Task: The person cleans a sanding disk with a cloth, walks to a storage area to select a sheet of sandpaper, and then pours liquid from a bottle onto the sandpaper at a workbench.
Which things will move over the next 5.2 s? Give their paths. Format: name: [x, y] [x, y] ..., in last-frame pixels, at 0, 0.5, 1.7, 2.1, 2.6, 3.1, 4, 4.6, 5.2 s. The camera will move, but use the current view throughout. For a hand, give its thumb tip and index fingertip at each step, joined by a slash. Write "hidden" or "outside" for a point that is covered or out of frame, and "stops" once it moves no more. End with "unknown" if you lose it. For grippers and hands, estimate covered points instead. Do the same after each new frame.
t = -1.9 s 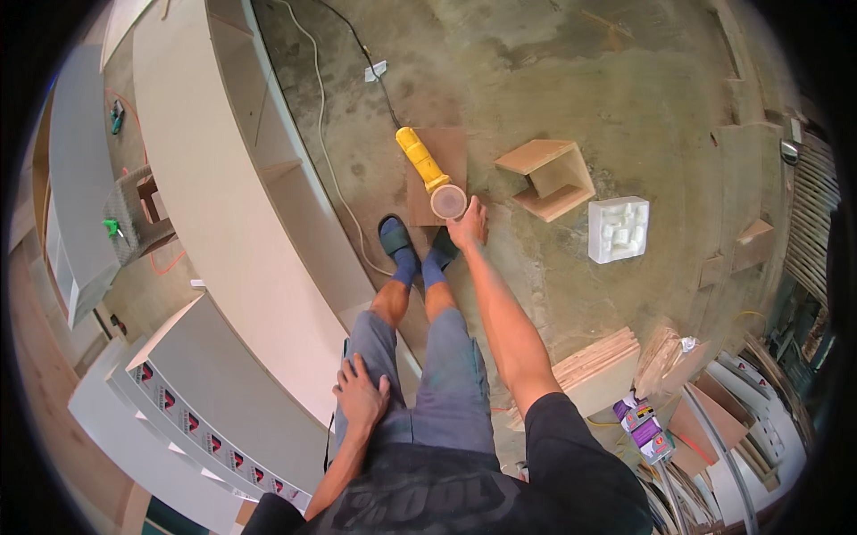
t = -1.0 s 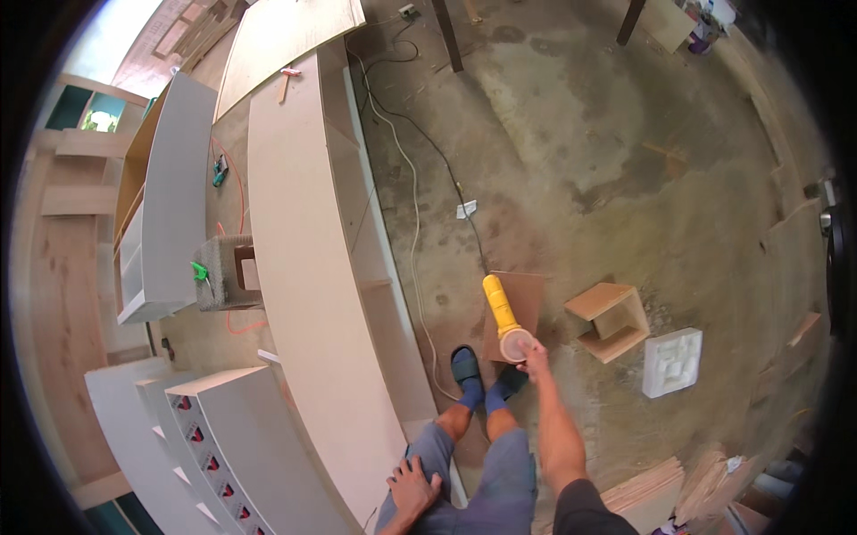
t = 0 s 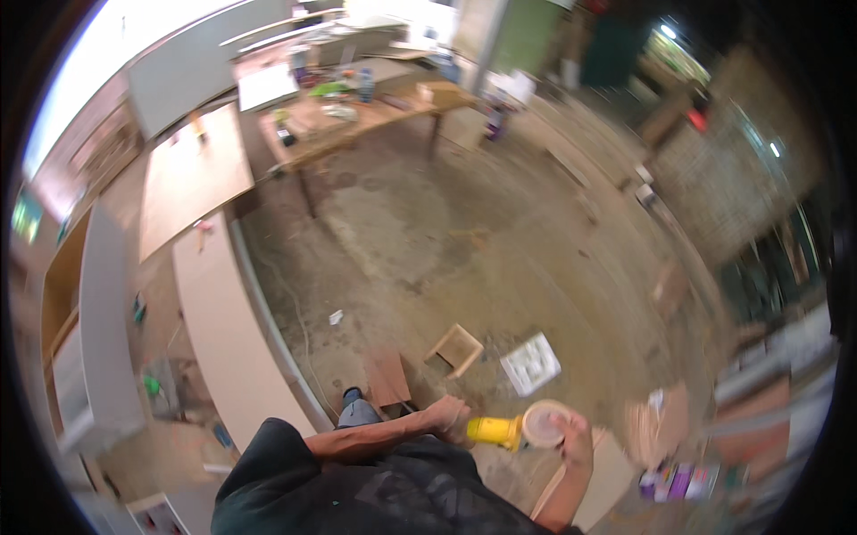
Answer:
yellow angle grinder with sanding disk: [514, 431] [529, 431] [513, 465] [513, 466] [504, 476] [501, 468] [496, 466] [489, 469] [486, 469]
left hand: [468, 440]/[473, 419] [483, 459]/[473, 434] [515, 460]/[551, 421] [523, 447]/[552, 412] [527, 438]/[546, 428] [526, 423]/[537, 420] [514, 413]/[526, 408] [509, 418]/[519, 413] [509, 413]/[517, 410]
right hand: [552, 416]/[548, 414] [566, 456]/[556, 417] [538, 453]/[556, 427] [528, 461]/[547, 433] [527, 471]/[540, 440] [520, 472]/[541, 442] [514, 466]/[536, 438] [504, 468]/[528, 440] [501, 465]/[524, 440]

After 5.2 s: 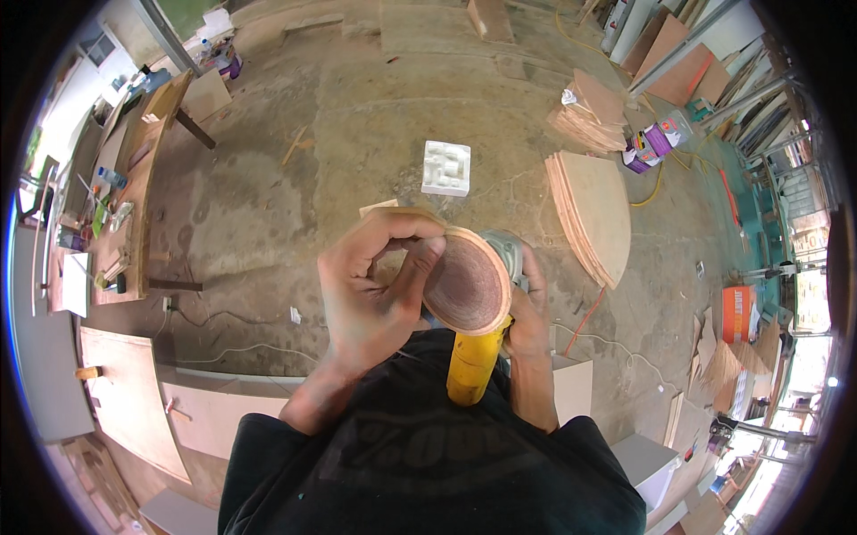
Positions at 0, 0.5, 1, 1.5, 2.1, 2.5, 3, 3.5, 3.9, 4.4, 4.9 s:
yellow angle grinder with sanding disk: [478, 316] [485, 310] [472, 302] [463, 298] [471, 298] [471, 300] [478, 310] [475, 313] [467, 312] [430, 293] [306, 340]
left hand: [432, 243]/[434, 233] [440, 255]/[423, 238] [442, 284]/[421, 260] [449, 270]/[422, 204] [430, 243]/[445, 234] [426, 246]/[441, 237] [444, 276]/[459, 256] [439, 279]/[463, 259] [441, 263]/[444, 252] [375, 244]/[388, 242] [246, 337]/[259, 336]
right hand: [496, 283]/[491, 239] [486, 279]/[493, 238] [470, 269]/[491, 228] [472, 266]/[476, 228] [518, 245]/[464, 233] [511, 246]/[462, 239] [487, 252]/[458, 240] [484, 252]/[448, 253] [492, 242]/[450, 245] [461, 242]/[422, 258] [304, 338]/[304, 339]

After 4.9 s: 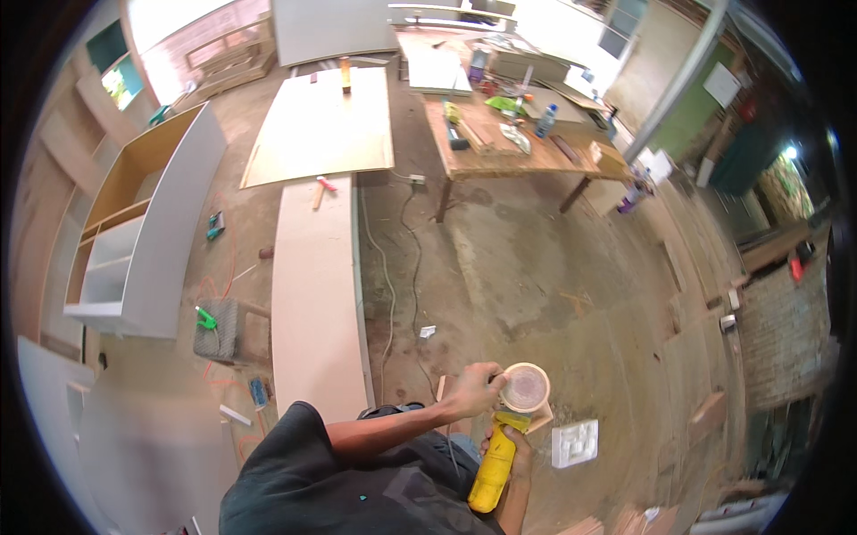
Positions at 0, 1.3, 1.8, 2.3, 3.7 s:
yellow angle grinder with sanding disk: [509, 431] [559, 242] [569, 208] [581, 150] [567, 140]
left hand: [507, 376]/[504, 383] [499, 237]/[476, 252] [521, 194]/[506, 206] [538, 155]/[524, 163] [551, 131]/[548, 137]
right hand: [510, 428]/[496, 419] [570, 233]/[555, 235] [574, 202]/[563, 205] [582, 144]/[577, 149] [566, 134]/[562, 140]

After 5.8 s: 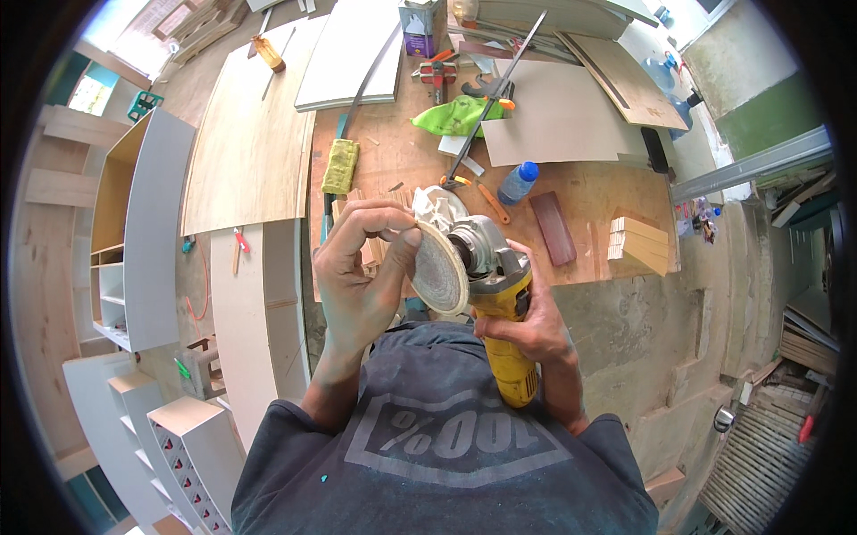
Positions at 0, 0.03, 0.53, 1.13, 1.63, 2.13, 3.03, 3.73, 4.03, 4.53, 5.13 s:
yellow angle grinder with sanding disk: [495, 297] [496, 297] [498, 300] [501, 299] [502, 293] [510, 290] [513, 296] [509, 298] [519, 295] [493, 223] hidden
left hand: [418, 233]/[409, 222] [420, 234]/[409, 222] [422, 251]/[409, 212] [415, 260]/[408, 212] [447, 286]/[427, 214] [438, 252]/[436, 220] [458, 239]/[461, 258] [463, 255]/[465, 263] [472, 266]/[470, 259] [434, 295]/[431, 296] [428, 317]/[424, 323]
right hand: [482, 328]/[496, 248] [482, 328]/[496, 248] [478, 316]/[510, 245] [482, 315]/[522, 248] [487, 310]/[534, 244] [489, 307]/[530, 245] [502, 300]/[498, 277] [501, 320]/[504, 298] [512, 310]/[515, 292] [463, 271]/[460, 252] [418, 286]/[409, 266]

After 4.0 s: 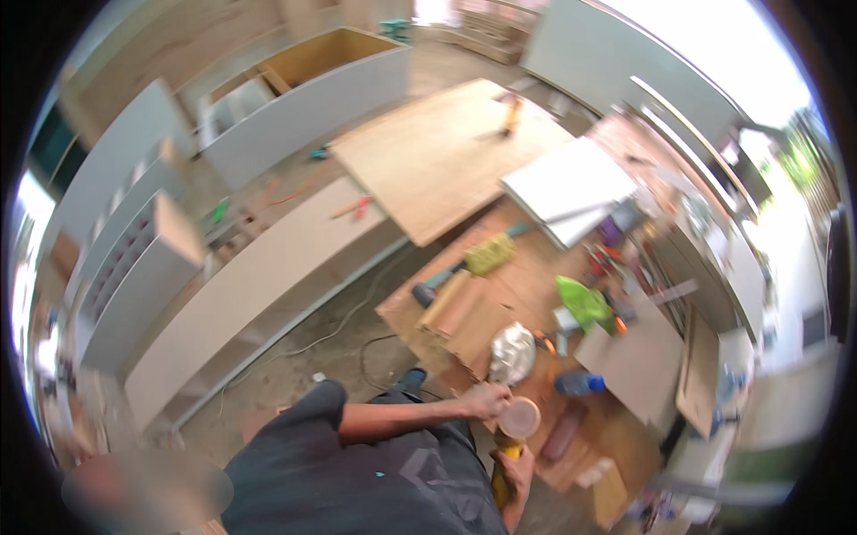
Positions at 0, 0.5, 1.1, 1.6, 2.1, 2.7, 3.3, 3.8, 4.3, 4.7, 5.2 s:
yellow angle grinder with sanding disk: [510, 449] [533, 397] hidden hidden [521, 423] [525, 425] stops
left hand: [507, 404]/[508, 399] [462, 395]/[458, 393] [442, 403]/[434, 404] [420, 420]/[411, 419] [406, 431]/[400, 429] [397, 443]/[387, 436] [401, 443]/[395, 429] [417, 434]/[409, 420] stops
right hand: [494, 453]/[506, 445] [487, 399]/[497, 386] [451, 378]/[459, 359] [442, 375]/[452, 356] [492, 396]/[506, 379] [518, 432]/[528, 423] [512, 433]/[524, 430] [541, 401]/[566, 405] [554, 404]/[545, 401] [549, 405]/[543, 401] [545, 408]/[542, 403]

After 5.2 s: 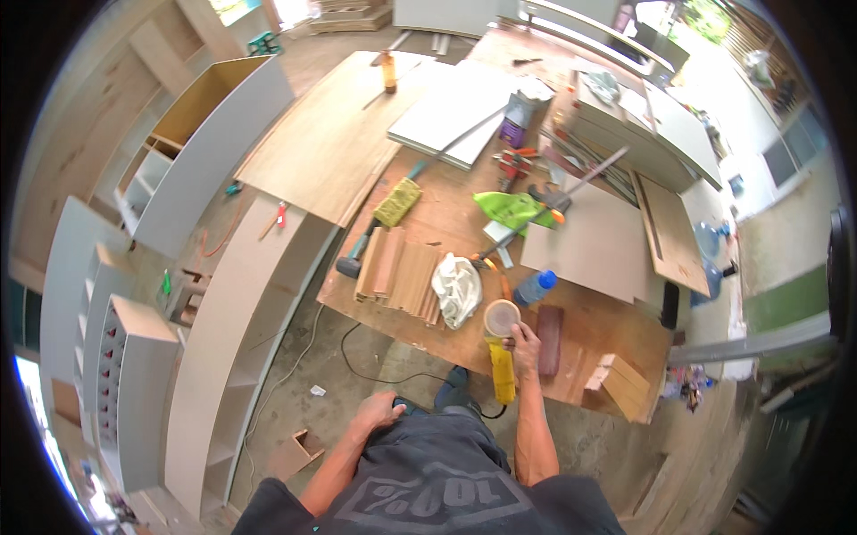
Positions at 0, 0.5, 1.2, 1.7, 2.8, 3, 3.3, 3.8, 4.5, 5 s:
left hand: [404, 407]/[393, 398] [348, 433]/[347, 439] [360, 458]/[368, 460] [462, 516]/[464, 515] outside outside outside outside outside outside
right hand: [513, 325]/[509, 322] [511, 353]/[506, 349] [440, 359]/[441, 358] [355, 358]/[357, 358] [388, 490]/[390, 484] [341, 514]/[345, 513] outside outside/[265, 534] [201, 516]/[202, 513] [150, 518]/[152, 517]

